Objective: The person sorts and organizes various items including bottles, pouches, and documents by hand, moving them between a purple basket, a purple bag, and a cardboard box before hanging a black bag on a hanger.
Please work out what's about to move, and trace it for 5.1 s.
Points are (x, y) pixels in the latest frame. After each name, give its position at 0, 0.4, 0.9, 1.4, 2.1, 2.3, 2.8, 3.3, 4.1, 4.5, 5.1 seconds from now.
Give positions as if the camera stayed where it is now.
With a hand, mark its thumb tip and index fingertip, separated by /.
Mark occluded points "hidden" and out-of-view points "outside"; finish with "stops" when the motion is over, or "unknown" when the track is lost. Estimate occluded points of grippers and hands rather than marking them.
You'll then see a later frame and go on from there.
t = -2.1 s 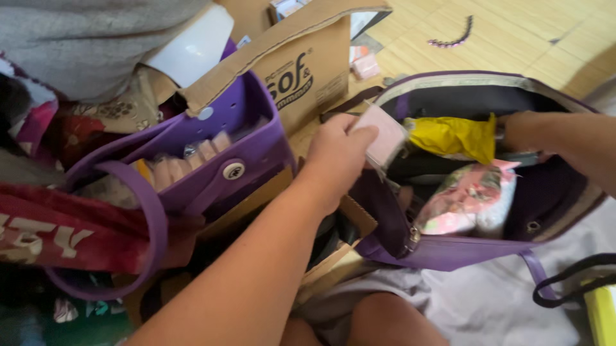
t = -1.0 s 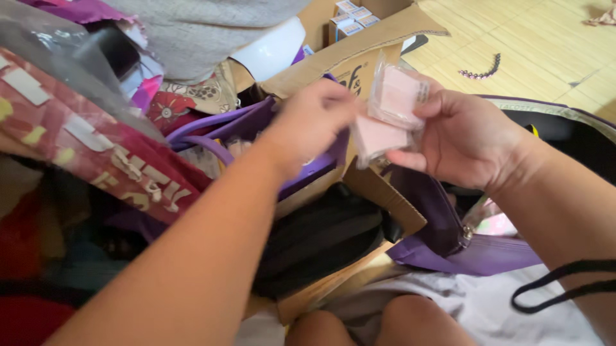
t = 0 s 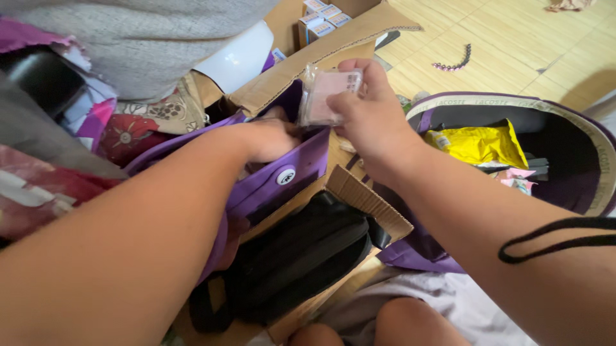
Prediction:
white bottle with orange cap: (378, 68) (378, 68) (378, 68) (378, 68) (378, 68) (378, 68) (378, 68) (378, 68) (349, 69) hidden hidden
large printed cardboard box: (318, 53) (318, 53) (318, 53) (318, 53) (309, 38) (311, 41) (324, 36) (302, 44) (331, 39) stops
purple rubber basket: (250, 168) (243, 167) (240, 165) (226, 163) (238, 144) (234, 153) (220, 145) stops
left hand: (300, 147)/(304, 141) (291, 153)/(294, 148) (282, 139)/(275, 120) (271, 139)/(266, 102) (267, 146)/(274, 140) (270, 141)/(272, 123) (336, 85)/(331, 65) (379, 48)/(377, 11) (370, 120)/(359, 107) (385, 124)/(378, 115) (362, 138)/(356, 133)
right hand: (331, 102)/(339, 68) (290, 118)/(288, 89) (285, 119)/(293, 71) (280, 122)/(282, 90) (323, 78)/(305, 48) (298, 100)/(296, 89) (352, 67)/(347, 66) (397, 80)/(396, 55) (358, 93)/(354, 80) (363, 82)/(362, 76) (357, 67)/(360, 66)

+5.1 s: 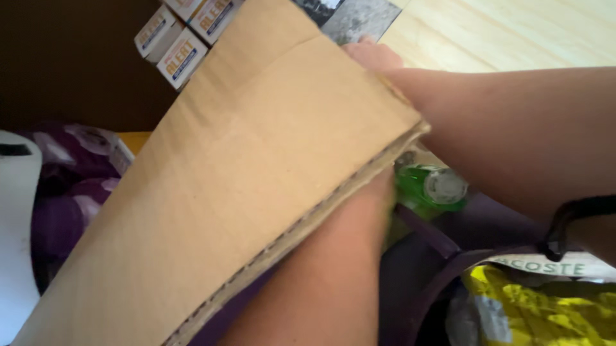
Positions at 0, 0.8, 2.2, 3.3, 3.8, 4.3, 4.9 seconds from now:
purple rubber basket: (143, 339) (143, 339) outside outside stops
left hand: (373, 181)/(365, 167) (374, 194)/(355, 153) outside unknown
right hand: (334, 66)/(343, 53) outside/(599, 50) outside unknown

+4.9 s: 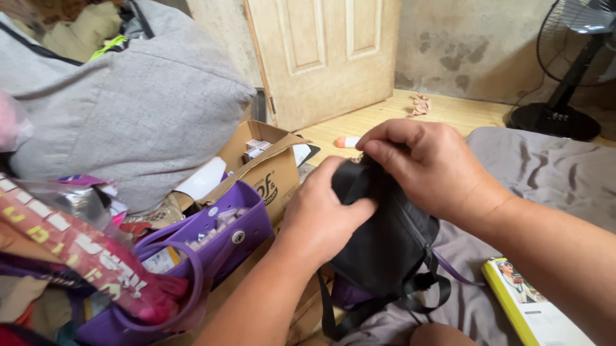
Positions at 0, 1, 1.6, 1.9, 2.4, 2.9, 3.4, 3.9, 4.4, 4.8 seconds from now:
black zippered shoulder bag: (383, 231) (511, 185) (507, 200) (505, 206) stops
small cardboard box: (298, 312) (298, 312) (298, 312) (267, 306) (277, 302) stops
white bottle with orange cap: hidden hidden hidden hidden (282, 297) (285, 296) (282, 262) (274, 185) (278, 176) (254, 161)
left hand: (369, 203)/(348, 161) (449, 171)/(421, 144) (337, 202)/(328, 196) (278, 276)/(269, 286) (264, 299)/(270, 323) (286, 313)/(272, 301) (283, 264)/(281, 251) (221, 214)/(225, 205) (213, 188)/(219, 181) (234, 207)/(243, 206)
right hand: (368, 145)/(367, 144) (537, 173)/(530, 154) (354, 191)/(349, 190) (294, 250)/(288, 250) (293, 279)/(293, 282) (314, 314)/(292, 279) (276, 291)/(272, 261) (263, 183)/(280, 170) (270, 171)/(286, 161) (249, 153)/(263, 145)

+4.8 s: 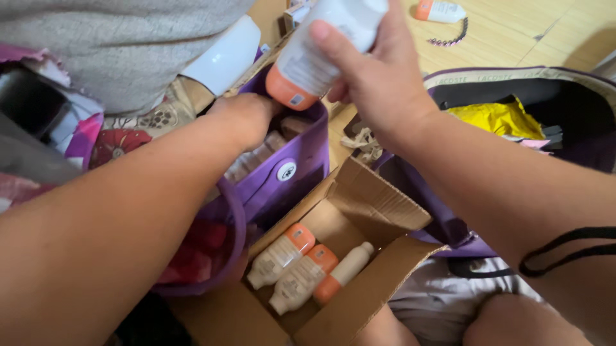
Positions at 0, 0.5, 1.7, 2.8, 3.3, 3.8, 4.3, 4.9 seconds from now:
white bottle with orange cap: (322, 46) (316, 40) outside hidden hidden hidden hidden hidden
white bottle with orange cap: (344, 273) (344, 273) (344, 273) (344, 273) (338, 268) (334, 252) (390, 199) outside
white bottle with orange cap: (303, 280) (303, 280) (303, 280) (303, 280) (303, 280) (315, 251) (335, 241) (498, 198)
white bottle with orange cap: (281, 257) (281, 257) (281, 257) (281, 257) (290, 243) (299, 230) (322, 229) (455, 163)
left hand: (265, 118)/(277, 115) (257, 137)/(259, 136) outside (413, 124)/(414, 119) (315, 247)/(310, 226) (311, 286)/(302, 225) (336, 264)/(309, 209) (490, 182)/(462, 132)
right hand: (318, 27)/(342, 8) (305, 34)/(323, 9) outside (493, 107)/(479, 106) (349, 262)/(343, 257) (353, 262)/(360, 237) (395, 201)/(400, 197) outside

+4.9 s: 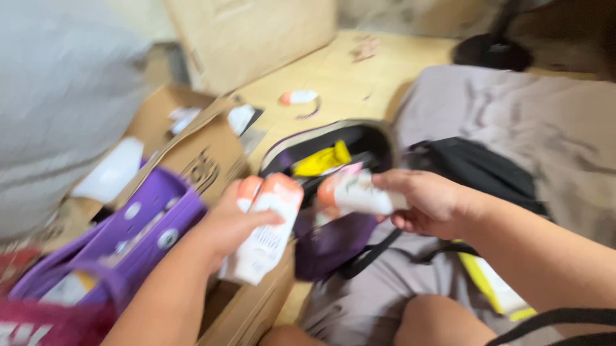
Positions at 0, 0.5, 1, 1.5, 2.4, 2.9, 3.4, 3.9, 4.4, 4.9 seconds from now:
small cardboard box: (245, 303) (245, 303) (245, 303) (245, 303) (244, 303) (236, 325) (258, 290) (391, 142) (332, 8) (332, 8)
white bottle with orange cap: (358, 195) outside outside outside hidden hidden hidden hidden hidden hidden
white bottle with orange cap: (269, 229) (528, 140) (588, 198) outside hidden hidden hidden hidden hidden hidden
white bottle with orange cap: (243, 216) (505, 177) (496, 173) (568, 147) hidden hidden hidden hidden hidden hidden
left hand: (276, 220)/(261, 192) (523, 103)/(494, 117) (465, 141)/(465, 142) (533, 105)/(536, 108) (249, 235)/(253, 234) (245, 335)/(252, 316) (207, 261)/(238, 207) (282, 125)/(250, 38) (353, 118)/(302, 70) (325, 205)/(295, 176)
right hand: (375, 179)/(367, 193) outside/(586, 117) (592, 175)/(577, 188) (569, 145)/(524, 165) (301, 239)/(274, 230) (246, 295)/(242, 284) (342, 223)/(304, 218) (436, 75)/(424, 55) outside (371, 115)/(367, 84)

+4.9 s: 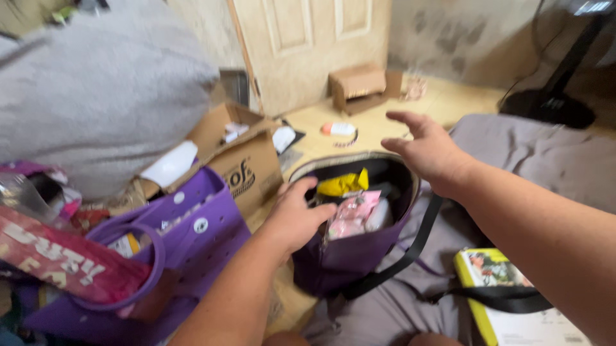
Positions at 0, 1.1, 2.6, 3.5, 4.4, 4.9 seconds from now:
purple zippered tote bag: (354, 221) (344, 198) (337, 204) stops
white cord bundle: hidden (280, 208) (353, 181) hidden hidden hidden
clear compartment organizer: (238, 286) (238, 286) (238, 286) (251, 285) (261, 290) (266, 215)
left hand: (331, 211)/(312, 183) (328, 228)/(333, 222) (306, 215)/(307, 213) (280, 273)/(281, 267) (259, 309)/(251, 286) (263, 229)/(269, 226)
right hand: (383, 141)/(387, 115) (337, 203)/(324, 192) (356, 171)/(354, 168) (293, 260)/(286, 245) (278, 297)/(285, 291) (297, 210)/(294, 208)

